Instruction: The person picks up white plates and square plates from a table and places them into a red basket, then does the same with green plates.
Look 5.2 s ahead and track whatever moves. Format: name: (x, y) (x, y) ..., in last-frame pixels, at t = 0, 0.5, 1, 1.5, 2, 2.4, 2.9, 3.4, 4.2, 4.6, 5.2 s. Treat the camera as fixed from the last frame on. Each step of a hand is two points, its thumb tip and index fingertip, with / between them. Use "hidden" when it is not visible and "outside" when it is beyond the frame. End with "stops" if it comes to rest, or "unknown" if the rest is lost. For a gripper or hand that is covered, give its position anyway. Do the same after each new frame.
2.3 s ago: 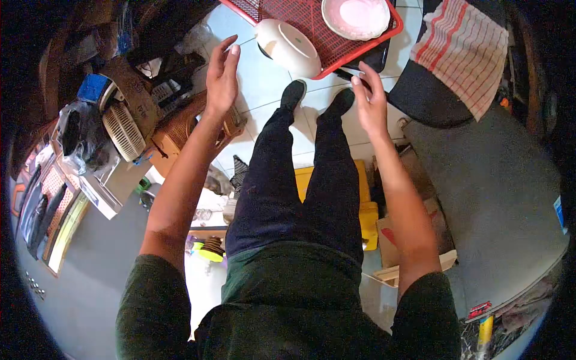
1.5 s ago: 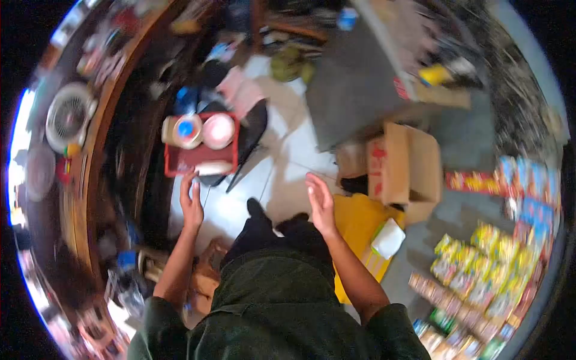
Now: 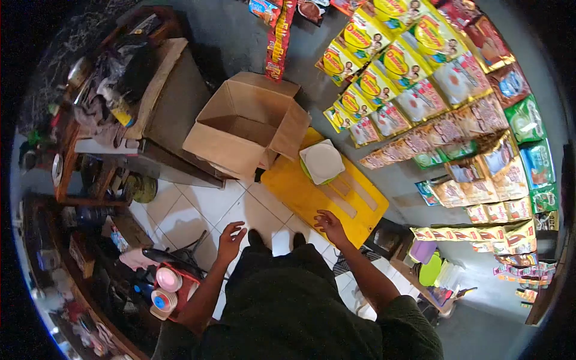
round white plate: (322, 161) (322, 161) (322, 161) (323, 167) (330, 186) (339, 192) (332, 200) (289, 199) (182, 239) (172, 246) (168, 299)
square white plate: hidden hidden (311, 151) (311, 151) (311, 151) (319, 158) (295, 180) (215, 244) (160, 358) outside outside
left hand: (245, 231)/(243, 224) (258, 219)/(256, 217) (285, 208)/(281, 206) (294, 195)/(290, 189) (306, 185)/(301, 185) (313, 176)/(308, 176) (279, 211)/(274, 201) (212, 268)/(202, 257) (179, 348)/(170, 345) (195, 358)/(192, 354) outside
right hand: (318, 218)/(317, 212) (330, 192)/(327, 191) (329, 180)/(330, 182) (333, 181)/(333, 178) (344, 201)/(345, 198) (352, 209)/(354, 205) (346, 215)/(350, 206) (312, 199)/(309, 195) (190, 241)/(186, 224) (171, 239)/(168, 230) (161, 296)/(160, 289)

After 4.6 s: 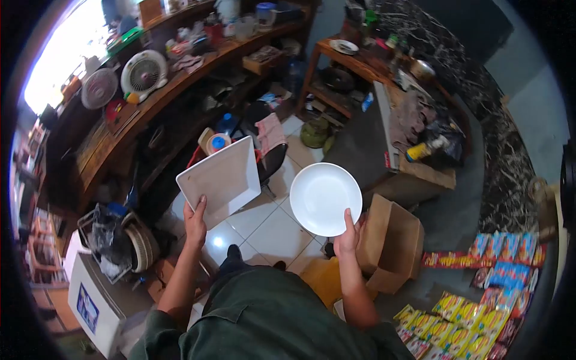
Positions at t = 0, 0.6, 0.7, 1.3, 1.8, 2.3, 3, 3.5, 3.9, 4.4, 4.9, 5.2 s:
round white plate: (326, 199) (262, 177) (254, 172) (231, 172) (222, 167) (222, 172) (226, 173) (226, 176) stops
square white plate: (220, 182) (143, 180) (138, 172) (170, 137) (193, 136) (200, 139) (204, 146) (206, 149) (208, 155) (212, 158) (214, 152) (214, 153)
left hand: (203, 197)/(201, 191) (140, 201)/(139, 194) (134, 193)/(134, 186) (159, 161)/(166, 148) (175, 157)/(183, 147) (183, 152)/(190, 146) (190, 156)/(200, 150) (191, 158)/(203, 151) (199, 160)/(209, 157) (208, 161)/(215, 158) (207, 155)/(213, 153) (207, 157)/(214, 152)
right hand: (349, 210)/(346, 201) (278, 177)/(277, 173) (266, 172)/(267, 168) (239, 179)/(233, 162) (230, 174)/(222, 162) (221, 177)/(221, 167) (221, 189)/(222, 172) stops

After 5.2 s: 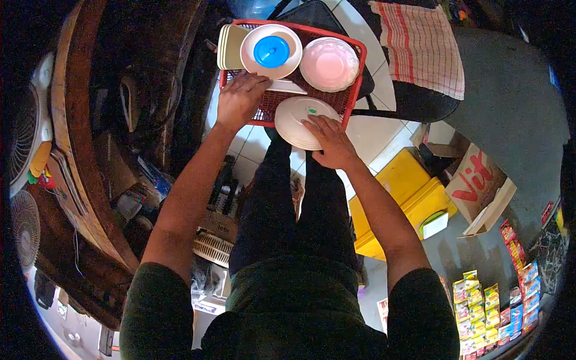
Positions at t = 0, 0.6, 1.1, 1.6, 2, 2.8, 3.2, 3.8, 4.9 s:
left hand: (257, 95)/(270, 82) (257, 99)/(264, 71) (291, 145)/(294, 112) (290, 145)/(299, 116) (290, 148)/(301, 116) (290, 145)/(301, 122) (288, 146)/(300, 124) (290, 146)/(300, 120) (292, 145)/(301, 119)
right hand: (316, 151)/(305, 121) (318, 142)/(308, 115) (313, 143)/(307, 117) (308, 150)/(308, 119) (307, 150)/(315, 113) (320, 147)/(316, 124) (319, 149)/(315, 126) (315, 149)/(317, 122) (315, 147)/(320, 121)

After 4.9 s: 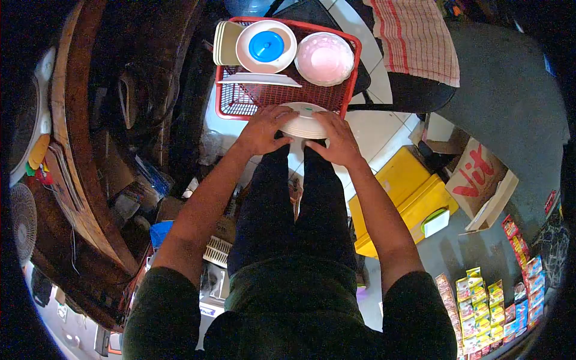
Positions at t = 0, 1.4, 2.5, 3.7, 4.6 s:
left hand: (289, 139)/(297, 113) (284, 138)/(296, 115) (273, 170)/(269, 128) (393, 303)/(410, 291) (410, 292)/(413, 287)
right hand: (311, 141)/(316, 114) (316, 140)/(314, 118) (336, 155)/(348, 128) (387, 315)/(397, 302) (388, 304)/(391, 298)

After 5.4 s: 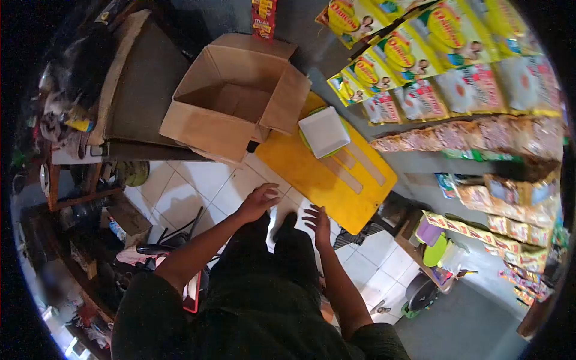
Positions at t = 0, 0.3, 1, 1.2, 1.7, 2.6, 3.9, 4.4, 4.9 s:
square white plate: (324, 131) (324, 131) (315, 145) (314, 144) (288, 172) (210, 277) (143, 312) (166, 349) outside
square white plate: hidden hidden hidden (335, 137) (333, 151) (276, 228) (152, 234) (141, 273) (151, 314)
left hand: (278, 199)/(277, 187) (308, 166)/(300, 159) (303, 162)/(303, 163) (300, 160)/(299, 157) (275, 196)/(271, 185) (210, 292)/(206, 284) (159, 326)/(158, 319) (186, 356)/(184, 351) outside
right hand: (323, 208)/(310, 206) (319, 185)/(307, 187) (343, 174)/(336, 174) (341, 158)/(334, 158) (351, 166)/(346, 163) (286, 217)/(291, 200) (151, 228)/(150, 208) (138, 268)/(133, 254) (145, 313)/(141, 302)

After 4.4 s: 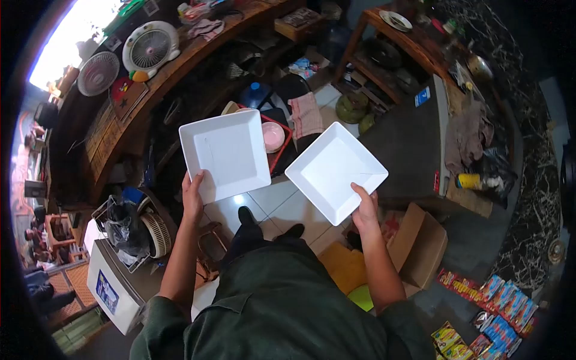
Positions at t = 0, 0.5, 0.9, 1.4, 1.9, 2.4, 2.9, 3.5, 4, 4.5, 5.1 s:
square white plate: (225, 156) (165, 139) (168, 130) (180, 133) (188, 131) (191, 127) (203, 131) (232, 132) (239, 136) (236, 139) (235, 139)
square white plate: (337, 173) (272, 146) (234, 128) (221, 130) (222, 131) (226, 129) (226, 127) (237, 134) (240, 134) (237, 137) (236, 138)
left hand: (200, 172)/(202, 165) (149, 154)/(151, 148) (155, 143)/(155, 138) (170, 143)/(169, 142) (177, 138)/(177, 137) (177, 132)/(178, 130) (184, 134)/(196, 125) (221, 132)/(229, 129) (228, 135)/(233, 133) stops
right hand: (352, 184)/(358, 173) (286, 149)/(295, 143) (249, 135)/(250, 125) (231, 135)/(226, 126) (230, 136)/(228, 130) (232, 132)/(232, 127) (235, 130)/(234, 125) (253, 137)/(251, 135) (251, 137)/(252, 134) (245, 146)/(246, 137) (244, 145)/(245, 138)

